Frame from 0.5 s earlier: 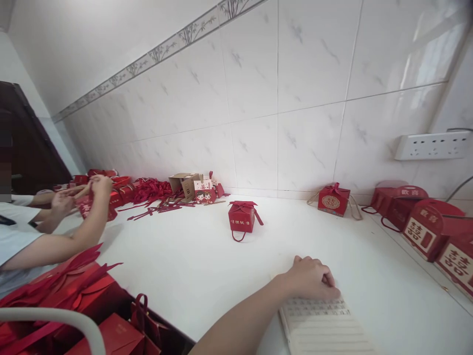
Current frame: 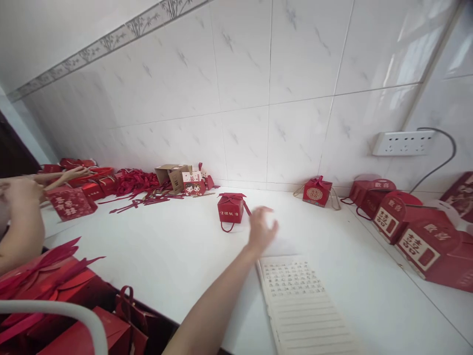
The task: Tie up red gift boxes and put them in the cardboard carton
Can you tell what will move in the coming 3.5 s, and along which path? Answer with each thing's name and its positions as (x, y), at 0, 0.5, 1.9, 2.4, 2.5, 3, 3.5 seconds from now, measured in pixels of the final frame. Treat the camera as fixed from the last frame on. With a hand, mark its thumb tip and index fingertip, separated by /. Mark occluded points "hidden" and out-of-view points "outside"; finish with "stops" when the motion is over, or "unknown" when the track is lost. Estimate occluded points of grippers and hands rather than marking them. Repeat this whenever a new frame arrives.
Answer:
red gift box with ribbon and cord handles: (231, 208) (236, 201) (284, 233) (278, 235) (281, 235) stops
clear pen with black cap: hidden (390, 310) (292, 273) (294, 280) (289, 282) (288, 287) (288, 294)
left hand: (274, 224)/(271, 215) (247, 211)/(224, 200) (282, 240)/(275, 215) unknown

